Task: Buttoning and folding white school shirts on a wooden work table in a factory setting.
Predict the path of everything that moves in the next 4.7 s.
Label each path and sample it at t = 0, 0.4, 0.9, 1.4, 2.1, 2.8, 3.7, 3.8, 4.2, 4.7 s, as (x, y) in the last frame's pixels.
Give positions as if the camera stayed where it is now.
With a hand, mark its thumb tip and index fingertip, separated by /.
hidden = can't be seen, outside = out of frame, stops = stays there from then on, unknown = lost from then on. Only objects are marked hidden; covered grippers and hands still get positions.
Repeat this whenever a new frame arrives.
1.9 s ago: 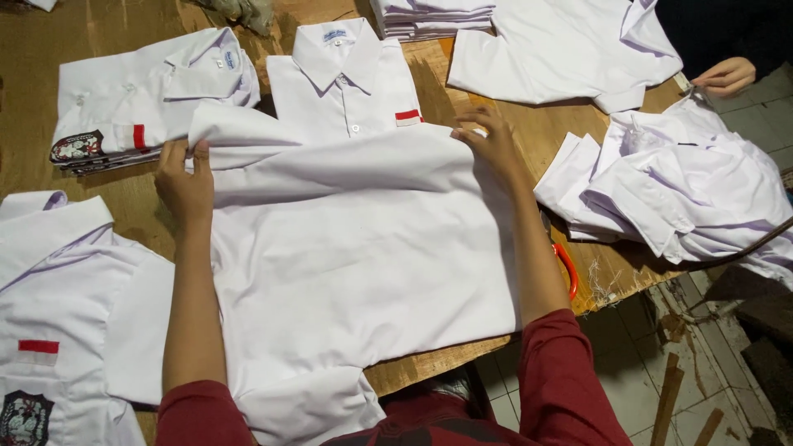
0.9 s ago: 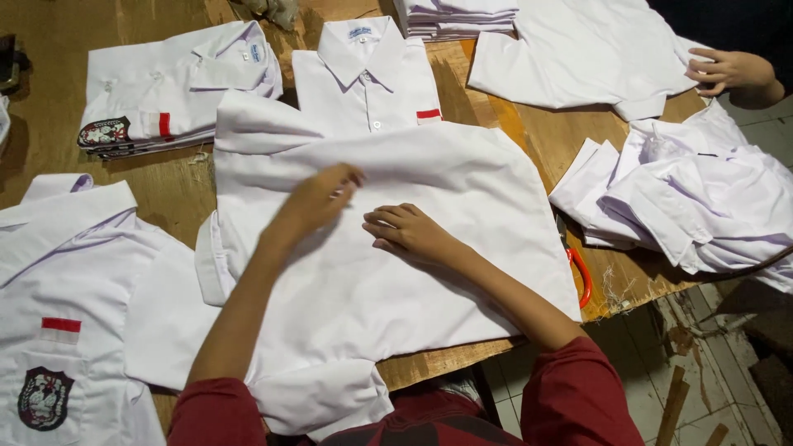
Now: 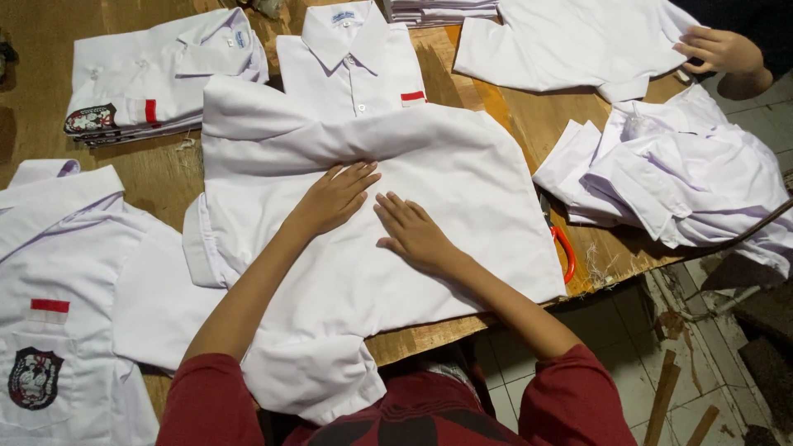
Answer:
left hand: (365, 194)/(379, 176) (365, 195)/(379, 177) (416, 328)/(421, 320) (393, 238)/(399, 208) (403, 227)/(405, 195) (408, 250)/(403, 211) (382, 238)/(375, 210) (389, 245)/(382, 219) (372, 227)/(356, 196) (377, 217)/(364, 218)
right hand: (377, 243)/(374, 209) (412, 259)/(395, 248) (476, 266)/(461, 257) (547, 265)/(552, 272) (520, 215)/(522, 209) (570, 240)/(595, 231) (549, 267)/(560, 260) stops

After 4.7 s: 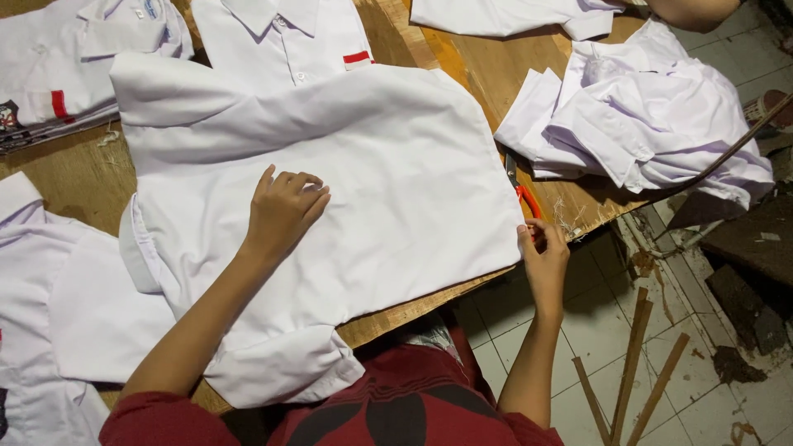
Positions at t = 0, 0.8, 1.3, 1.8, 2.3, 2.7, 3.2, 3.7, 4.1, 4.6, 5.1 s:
left hand: (333, 195)/(320, 198) (414, 313)/(405, 307) (362, 240)/(369, 217) (359, 243)/(366, 223) (326, 244)/(333, 212) (398, 346)/(417, 316) (245, 325)/(257, 314) (203, 377)/(231, 350) (201, 368)/(231, 353) (207, 372)/(231, 353) (228, 377)/(234, 346)
right hand: (521, 228)/(526, 223) (514, 222)/(525, 225) (523, 217)/(539, 197) (495, 158)/(497, 138) (499, 180)/(511, 148) (418, 240)/(408, 231) (390, 263)/(392, 261) (426, 273)/(417, 259) (416, 275)/(409, 287) (402, 300)/(394, 287) (382, 316)/(386, 317)

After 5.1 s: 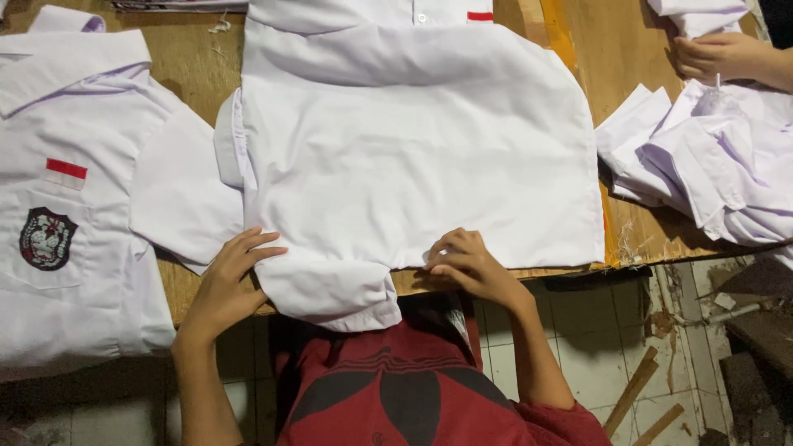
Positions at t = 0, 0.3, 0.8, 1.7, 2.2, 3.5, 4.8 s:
white short-sleeved school shirt: (411, 151) (414, 150) (415, 151) (411, 134) (413, 131) stops
left hand: (271, 282)/(287, 254) (263, 266)/(285, 246) (264, 221)/(258, 239) (267, 191)/(268, 194) (277, 189)/(265, 187) (260, 146)/(266, 129) (244, 202)/(233, 207)
right hand: (432, 272)/(434, 274) (410, 296)/(381, 272) (392, 244)/(375, 238) (394, 157)/(397, 152) (449, 265)/(441, 210) (574, 171)/(580, 168) (579, 166)/(596, 163)

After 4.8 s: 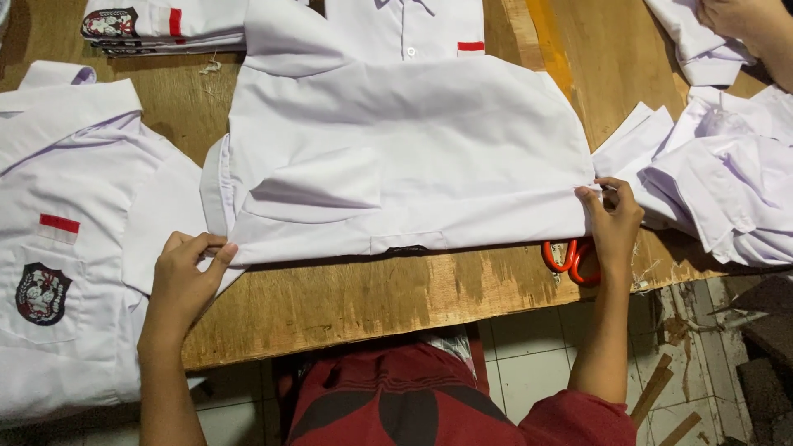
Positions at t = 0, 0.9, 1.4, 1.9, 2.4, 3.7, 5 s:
left hand: (235, 243)/(225, 247) (267, 153)/(272, 130) (328, 230)/(339, 200) (267, 198)/(252, 200) (266, 186)/(254, 186) (378, 260)/(388, 218) (303, 217)/(288, 173)
right hand: (578, 189)/(596, 185) (582, 192)/(599, 182) (573, 190)/(592, 181) (580, 192)/(596, 186) (573, 190)/(589, 186) (501, 225)/(512, 191) (501, 188)/(494, 179)

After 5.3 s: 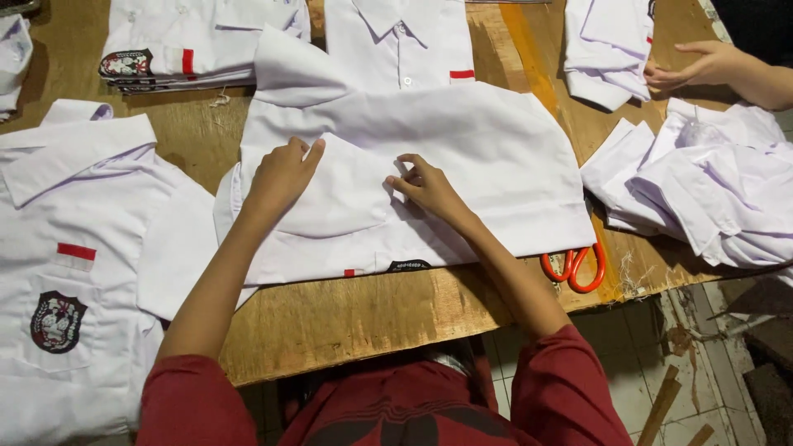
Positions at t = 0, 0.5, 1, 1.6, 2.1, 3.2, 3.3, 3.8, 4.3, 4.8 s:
white short-sleeved school shirt: (409, 183) (412, 181) (410, 173) (407, 175) (405, 176) (412, 179) (411, 177) (412, 181) (389, 222) (391, 222)
left hand: (325, 143)/(305, 155) (333, 139)/(320, 122) (282, 236)/(297, 230) (282, 246)/(305, 230) (333, 234)/(329, 195) (257, 260)/(253, 270) (253, 260)/(249, 265) (254, 257)/(239, 256) (221, 308)/(203, 321) (244, 171)/(234, 173)
right hand: (387, 183)/(398, 161) (386, 193)/(400, 165) (372, 236)/(364, 234) (374, 270)/(362, 243) (357, 257)/(344, 221) (463, 233)/(449, 223) (510, 254)/(493, 231) (540, 255)/(531, 237) (531, 305)/(525, 288) (555, 153)/(559, 144)

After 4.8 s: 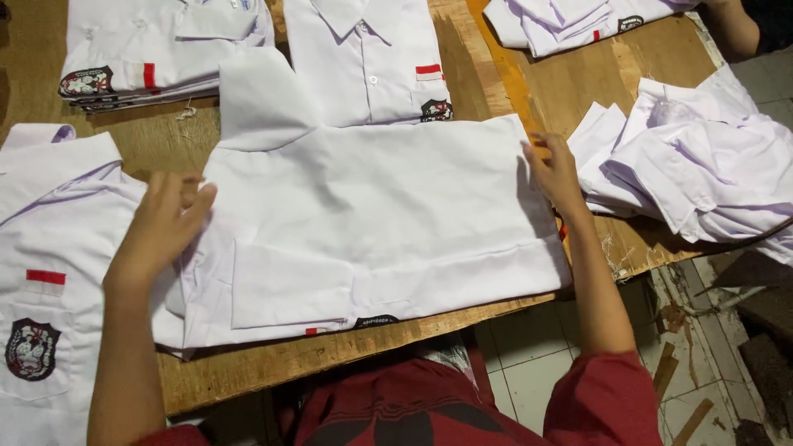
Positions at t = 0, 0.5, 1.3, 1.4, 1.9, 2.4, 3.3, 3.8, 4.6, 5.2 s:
left hand: (210, 186)/(203, 188) (228, 128)/(215, 136) (214, 142)/(202, 140) (198, 137)/(190, 122) (429, 206)/(432, 174) (426, 204)/(433, 173) (423, 205)/(429, 175) (299, 186)/(306, 175) (247, 144)/(228, 132) (212, 165)/(207, 163)
right hand: (526, 146)/(530, 137) (517, 113)/(523, 125) (535, 117)/(540, 114) (533, 116)/(533, 115) (484, 133)/(485, 124) (493, 105)/(489, 95) (489, 138)/(479, 137) (387, 162)/(375, 156) (449, 148)/(452, 124) (494, 162)/(496, 153)

